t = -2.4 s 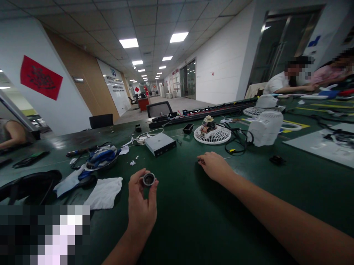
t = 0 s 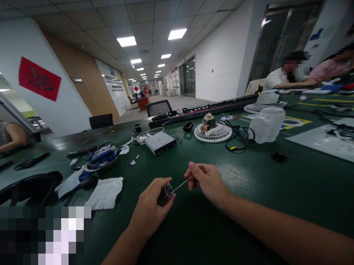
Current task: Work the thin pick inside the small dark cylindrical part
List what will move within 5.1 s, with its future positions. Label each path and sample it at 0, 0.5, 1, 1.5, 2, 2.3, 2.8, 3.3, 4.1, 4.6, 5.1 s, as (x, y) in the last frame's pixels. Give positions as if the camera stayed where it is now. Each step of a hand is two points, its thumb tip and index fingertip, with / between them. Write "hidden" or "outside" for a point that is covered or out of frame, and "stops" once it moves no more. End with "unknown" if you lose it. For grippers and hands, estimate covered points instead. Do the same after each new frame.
left hand: (171, 195)/(172, 180) (173, 196)/(177, 186) (173, 196)/(176, 183) (173, 196)/(176, 181) (173, 195)/(175, 180) (174, 195)/(176, 180) (174, 196)/(176, 181) stops

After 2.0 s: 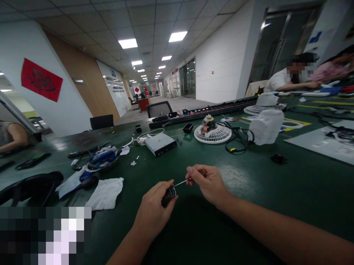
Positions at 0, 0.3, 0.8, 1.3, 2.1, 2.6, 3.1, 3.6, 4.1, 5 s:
small dark cylinder with silver rim: (169, 195) (169, 195) (168, 196) (169, 196) (169, 196) (169, 198) (169, 197) (168, 196) (168, 195) (163, 190)
thin pick screwdriver with amber handle: (189, 179) (190, 179) (189, 180) (189, 181) (189, 179) (190, 180) (188, 179) (188, 180) (189, 181) (196, 183)
left hand: (173, 196)/(175, 181) (173, 196)/(175, 181) (174, 197)/(176, 182) (174, 197)/(176, 182) (173, 197)/(176, 182) (174, 198)/(177, 184) (174, 198)/(176, 184) (173, 197)/(175, 183) (173, 197)/(175, 183) (166, 190)/(167, 178)
right hand: (186, 168)/(185, 179) (186, 168)/(185, 180) (185, 167)/(185, 180) (185, 168)/(186, 181) (184, 167)/(185, 180) (184, 167)/(185, 181) (183, 167)/(184, 179) (184, 168)/(184, 181) (181, 171)/(182, 183) (182, 200)/(180, 193)

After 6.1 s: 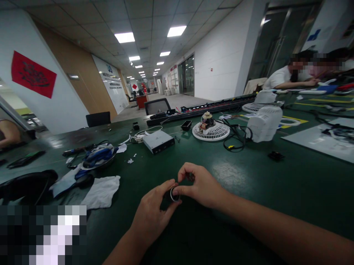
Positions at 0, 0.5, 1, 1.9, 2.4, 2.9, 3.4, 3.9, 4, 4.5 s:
small dark cylinder with silver rim: (173, 194) (171, 192) (173, 193) (167, 187) (169, 190) (171, 192) (171, 193) (172, 194) stops
thin pick screwdriver with amber handle: (190, 177) (192, 184) (191, 180) (194, 183) (192, 186) stops
left hand: (178, 200)/(173, 182) (177, 197)/(172, 179) (178, 198)/(175, 182) (170, 192)/(167, 175) (172, 194)/(170, 177) (176, 195)/(176, 182) (175, 195)/(175, 182) (176, 198)/(178, 185) (176, 198)/(177, 185) (176, 200)/(180, 187)
right hand: (173, 193)/(177, 185) (174, 192)/(174, 193) (175, 191)/(177, 187) (178, 185)/(176, 184) (178, 187)/(167, 190) (178, 186)/(174, 192) (177, 189)/(173, 192) (178, 192)/(179, 190) (178, 194)/(179, 192) (178, 194)/(180, 190)

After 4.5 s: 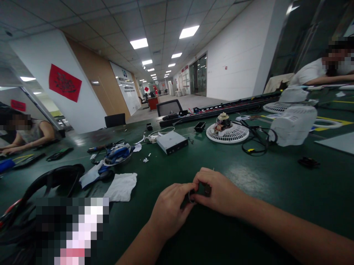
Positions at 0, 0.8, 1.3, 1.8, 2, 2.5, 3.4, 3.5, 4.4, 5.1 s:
small dark cylinder with silver rim: (190, 197) (165, 179) (174, 187) (175, 187) (175, 186) (175, 188) (177, 191) (178, 191) (180, 193) (182, 195)
thin pick screwdriver with amber handle: (208, 187) (206, 182) (198, 179) (201, 178) (200, 178) (201, 180) (202, 180) (202, 178) (202, 180) (204, 185)
left hand: (192, 200)/(196, 188) (170, 179)/(164, 166) (178, 187)/(177, 180) (182, 188)/(178, 182) (182, 188)/(177, 183) (182, 189)/(178, 183) (182, 191)/(179, 188) (182, 191)/(179, 188) (183, 194)/(180, 192) (183, 195)/(182, 195)
right hand: (195, 195)/(196, 191) (195, 185)/(191, 183) (206, 173)/(200, 173) (204, 173)/(199, 177) (200, 179)/(196, 180) (200, 179)/(197, 181) (200, 175)/(199, 180) (201, 176)/(199, 179) (200, 175)/(201, 181) (199, 178)/(201, 187)

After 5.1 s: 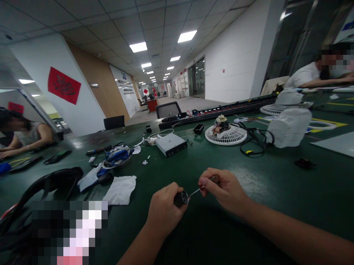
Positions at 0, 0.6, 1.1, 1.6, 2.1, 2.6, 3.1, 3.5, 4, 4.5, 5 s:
small dark cylinder with silver rim: (181, 198) (181, 197) (179, 196) (178, 194) (178, 192) (177, 191) (178, 191) (179, 192) (179, 192) (181, 193) (178, 192)
thin pick screwdriver with amber handle: (203, 187) (201, 182) (200, 184) (199, 183) (201, 176) (202, 180) (205, 185) (204, 186) (202, 186) (202, 187) (199, 183)
left hand: (183, 198)/(182, 197) (184, 196)/(180, 196) (183, 196)/(179, 195) (184, 195)/(181, 191) (183, 192)/(182, 183) (183, 192)/(181, 182) (183, 193)/(181, 183) (183, 194)/(182, 184) (184, 194)/(183, 185) (183, 194)/(184, 187) (181, 192)/(181, 187)
right hand: (198, 180)/(200, 189) (197, 176)/(199, 183) (198, 181)/(198, 185) (198, 184)/(196, 183) (205, 175)/(199, 174) (205, 178)/(201, 181) (208, 183)/(203, 186) (207, 186)/(202, 187) (205, 186)/(200, 187) (205, 186)/(199, 187) (202, 183)/(198, 185)

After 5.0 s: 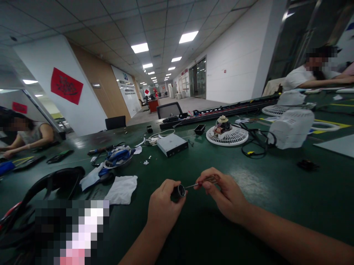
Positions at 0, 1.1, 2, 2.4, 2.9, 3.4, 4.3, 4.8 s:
thin pick screwdriver with amber handle: (200, 183) (199, 183) (201, 184) (199, 180) (199, 180) (199, 181) (198, 186) (214, 178)
right hand: (203, 184)/(199, 186) (203, 184)/(198, 185) (203, 180)/(198, 183) (203, 179)/(198, 181) (203, 178)/(198, 182) (202, 179)/(198, 182) (199, 181)/(196, 185) (215, 176)/(209, 180)

